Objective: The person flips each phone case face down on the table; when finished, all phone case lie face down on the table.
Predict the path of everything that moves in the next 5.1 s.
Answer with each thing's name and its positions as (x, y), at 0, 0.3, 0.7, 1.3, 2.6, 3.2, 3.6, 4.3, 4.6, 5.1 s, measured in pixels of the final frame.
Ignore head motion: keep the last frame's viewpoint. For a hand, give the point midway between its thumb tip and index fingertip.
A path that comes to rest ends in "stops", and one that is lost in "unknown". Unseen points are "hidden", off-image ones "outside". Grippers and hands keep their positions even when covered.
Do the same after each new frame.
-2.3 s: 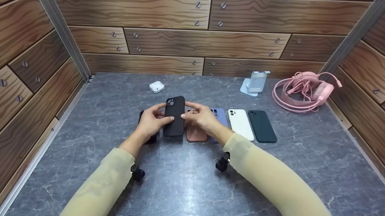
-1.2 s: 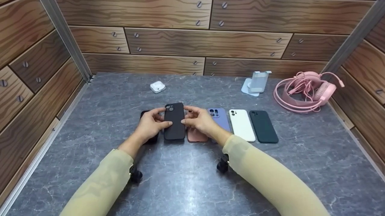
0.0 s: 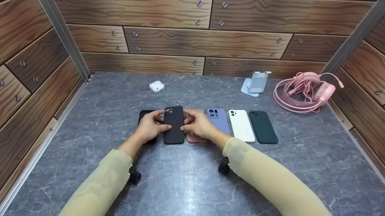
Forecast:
left hand: (175, 121) (174, 120) (174, 121) (174, 121) (151, 114) (149, 121) (149, 123) (149, 123) (148, 123) (148, 120)
right hand: (188, 122) (188, 122) (187, 122) (187, 123) (174, 117) (164, 117) (162, 124) (161, 127) unknown

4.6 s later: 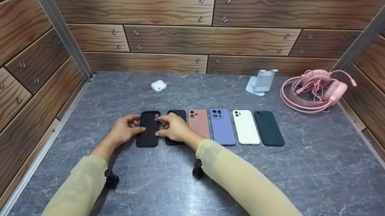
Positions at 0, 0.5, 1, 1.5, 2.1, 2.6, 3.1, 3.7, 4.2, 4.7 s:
black phone case with vertical camera holes: (149, 128) (149, 127) (151, 125) (153, 124) (155, 124) (156, 124) (161, 124) stops
left hand: (150, 124) (149, 121) (155, 117) (159, 115) (161, 118) (163, 119) (169, 122) (170, 123) stops

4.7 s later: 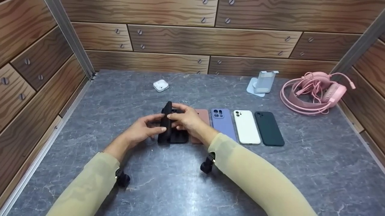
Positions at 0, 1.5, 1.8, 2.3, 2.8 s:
black phone case with vertical camera holes: (165, 123) (155, 121) (155, 123) stops
left hand: (172, 124) (158, 119) stops
right hand: (175, 114) (170, 120) (170, 122) stops

